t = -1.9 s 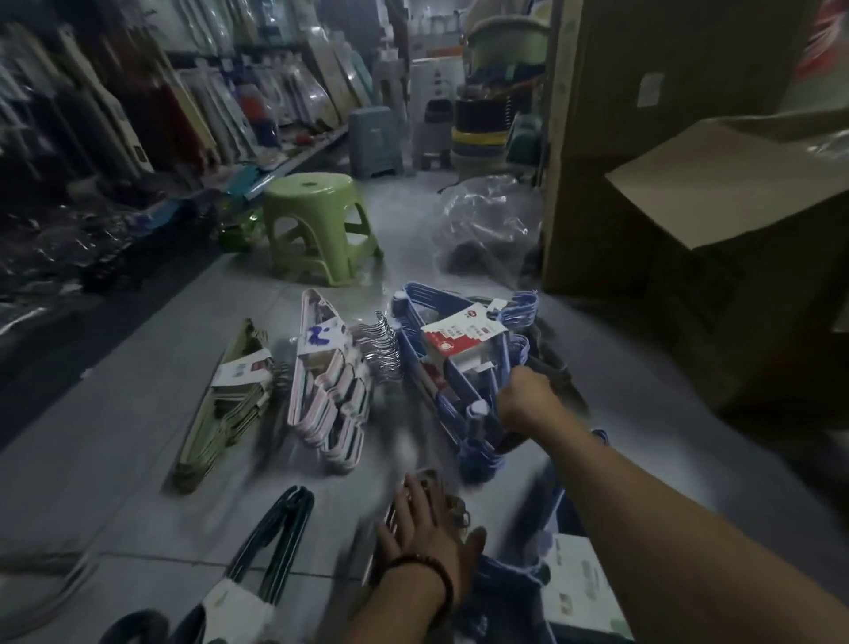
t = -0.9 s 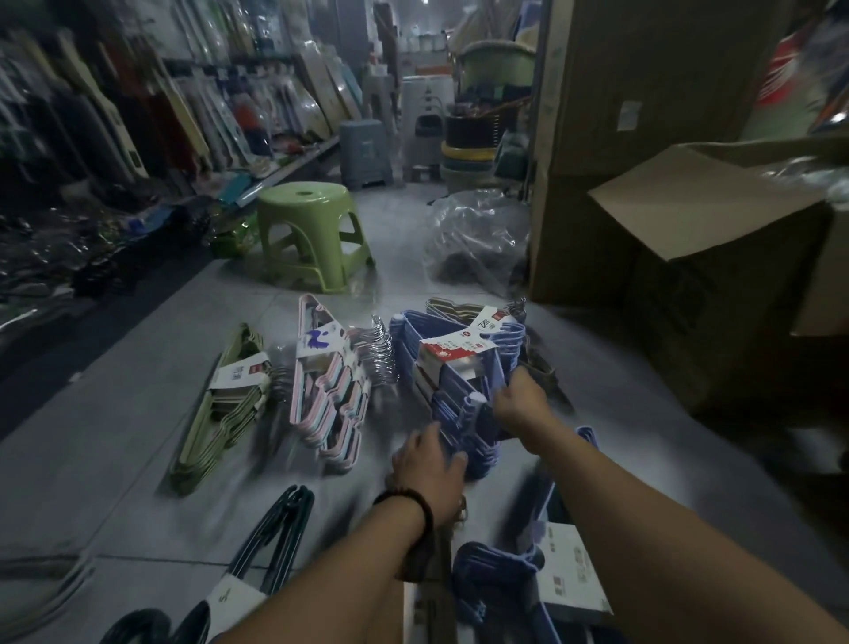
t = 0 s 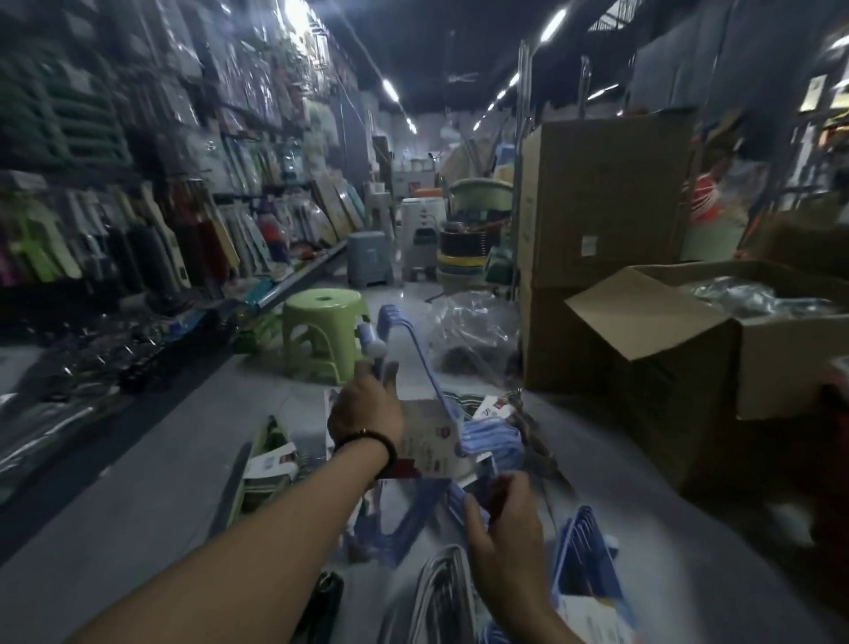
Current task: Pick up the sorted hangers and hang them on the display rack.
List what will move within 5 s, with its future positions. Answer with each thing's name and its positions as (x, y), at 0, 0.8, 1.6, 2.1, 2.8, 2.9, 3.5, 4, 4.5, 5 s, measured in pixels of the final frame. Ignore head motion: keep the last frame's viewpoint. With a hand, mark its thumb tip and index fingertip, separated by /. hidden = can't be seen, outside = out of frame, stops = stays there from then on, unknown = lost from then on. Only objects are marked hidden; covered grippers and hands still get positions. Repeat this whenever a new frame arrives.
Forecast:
blue hanger pack with red-and-white label: (418, 441) (458, 442) (460, 442) (472, 428) stops
beige hanger pack with brown-and-white label: outside outside outside outside outside outside (138, 625) (283, 537) (386, 525) (418, 483)
left hand: (390, 358)/(373, 382) (446, 467)/(450, 477) (471, 581)/(445, 536) outside outside outside outside outside/(112, 631) (254, 622)/(260, 643) (233, 518)/(241, 495)
right hand: (460, 498)/(481, 492) (479, 548)/(489, 513) (501, 497)/(510, 501) (333, 522)/(342, 525) outside outside outside outside/(308, 636) outside (449, 619)/outside

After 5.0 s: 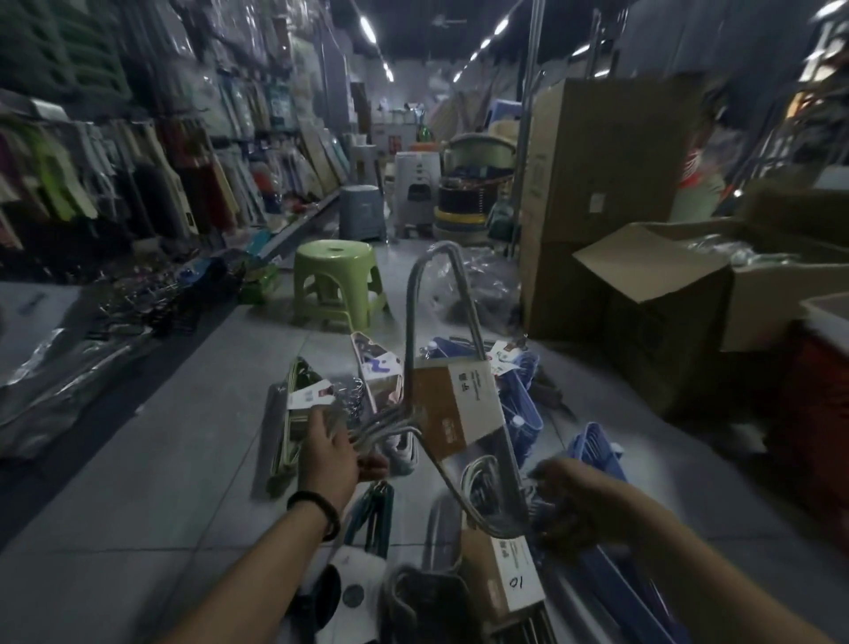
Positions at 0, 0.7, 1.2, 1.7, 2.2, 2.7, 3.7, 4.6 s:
beige hanger pack with brown-and-white label: (458, 405) (493, 475) (506, 539) (499, 557) (471, 577) stops
dark green hanger pack: outside outside outside outside outside outside outside (276, 613)
left hand: (342, 415)/(342, 399) (393, 506)/(397, 447) (402, 541)/(423, 518) (393, 573)/(419, 552) (353, 579)/(348, 580) outside outside outside
right hand: (526, 481)/(531, 515) (558, 495)/(540, 514) (531, 562)/(535, 592) (538, 604)/(531, 589) (448, 533)/(460, 527) outside outside outside/(291, 632)

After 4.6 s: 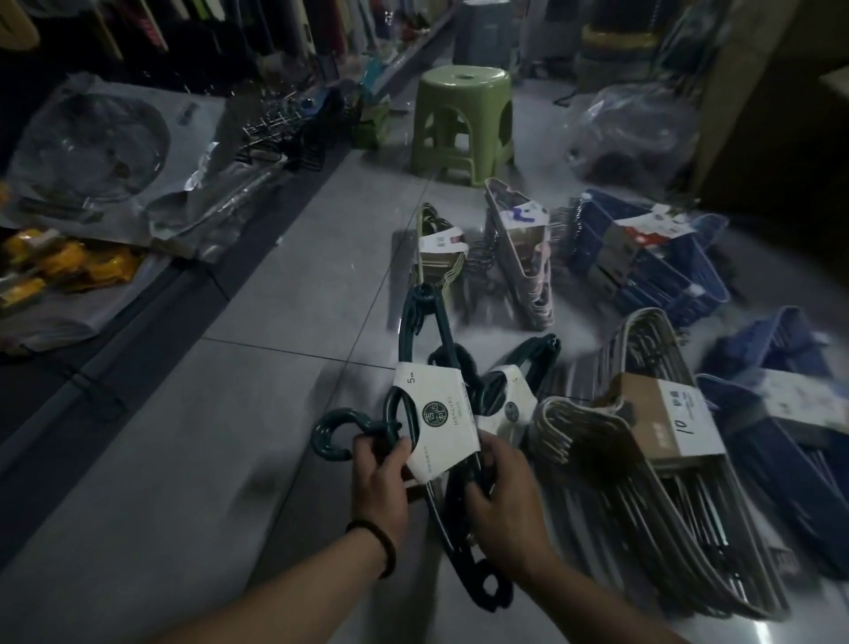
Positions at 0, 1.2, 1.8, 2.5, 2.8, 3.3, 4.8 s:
dark green hanger pack: (436, 420) (455, 473) (435, 411) hidden hidden hidden outside
dark green hanger pack: (507, 405) (444, 513) (368, 347) hidden hidden hidden outside
left hand: (407, 440)/(401, 433) (438, 477)/(439, 539) (427, 427)/(429, 443) unknown
right hand: (472, 486)/(464, 435) (440, 484)/(462, 516) (434, 431)/(445, 432) unknown

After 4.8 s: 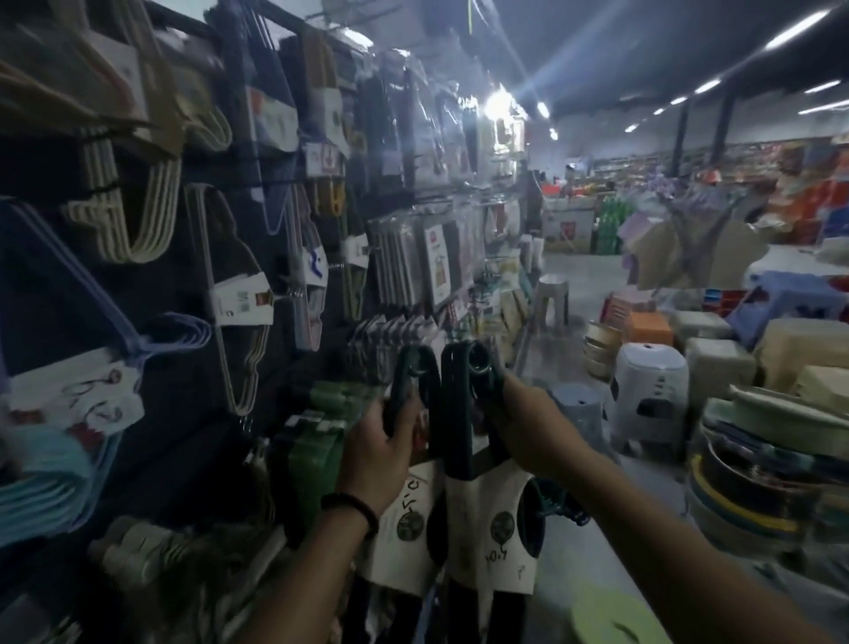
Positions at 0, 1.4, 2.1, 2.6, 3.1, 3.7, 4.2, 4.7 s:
dark green hanger pack: (405, 524) (447, 218) (457, 144) (432, 136) (399, 148) (407, 131) (424, 110) (407, 111)
dark green hanger pack: (491, 524) (460, 233) (430, 134) (407, 118) (372, 130) (414, 113) hidden hidden
left hand: (415, 393)/(415, 412) (456, 177)/(442, 180) (440, 90)/(451, 92) (427, 73)/(426, 71) (394, 84)/(387, 82) (396, 55)/(399, 45) (428, 35)/(420, 8) (402, 81)/(414, 33)
right hand: (482, 400)/(483, 399) (439, 166)/(444, 167) (432, 61)/(437, 55) (412, 46)/(417, 43) (379, 66)/(376, 60) (420, 28)/(415, 61) (424, 46)/(430, 49) (399, 76)/(403, 55)

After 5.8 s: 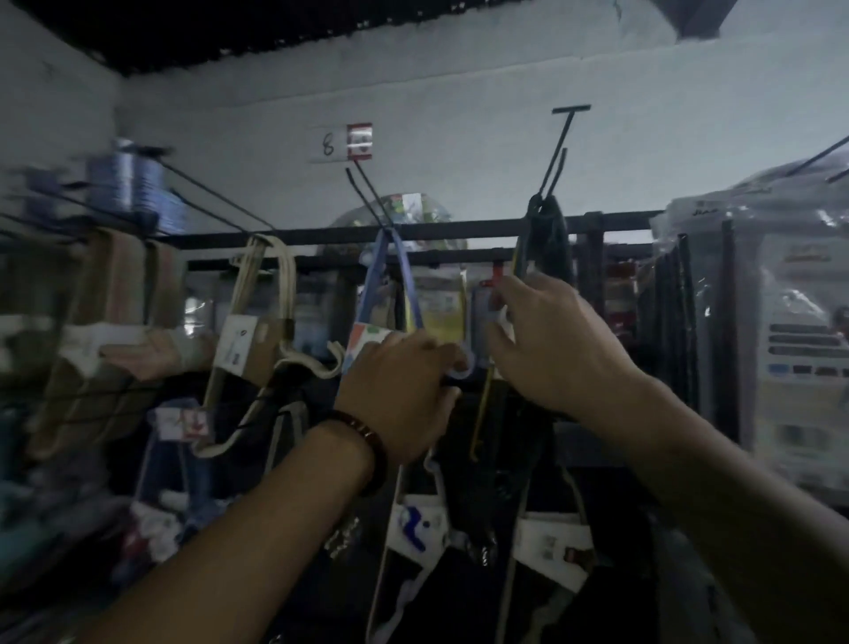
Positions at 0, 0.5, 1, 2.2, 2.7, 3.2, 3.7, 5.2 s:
left hand: (459, 382)/(462, 365) outside unknown
right hand: (489, 317)/(494, 308) outside unknown

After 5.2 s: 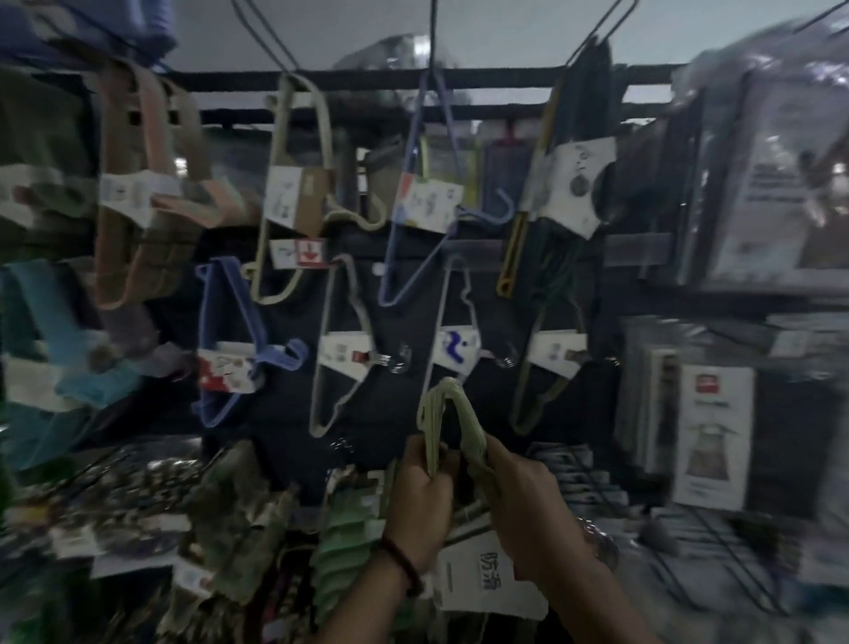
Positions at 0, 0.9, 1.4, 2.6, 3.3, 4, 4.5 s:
olive green hanger pack: (486, 564) (639, 441) (642, 390) (588, 366) (593, 343) stops
olive green hanger pack: hidden (482, 422) (529, 398) (524, 411) (539, 425) (605, 395) (593, 384)
left hand: (457, 453)/(454, 454) (529, 330)/(534, 334) (585, 324)/(603, 333) (558, 329)/(572, 332) (560, 334)/(572, 340) (604, 335)/(611, 296) (582, 337)/(599, 282)
right hand: (476, 472)/(463, 430) (643, 354)/(644, 356) (647, 313)/(654, 316) (599, 309)/(598, 307) (631, 312)/(628, 336) (630, 333)/(638, 332) (618, 327)/(623, 320)

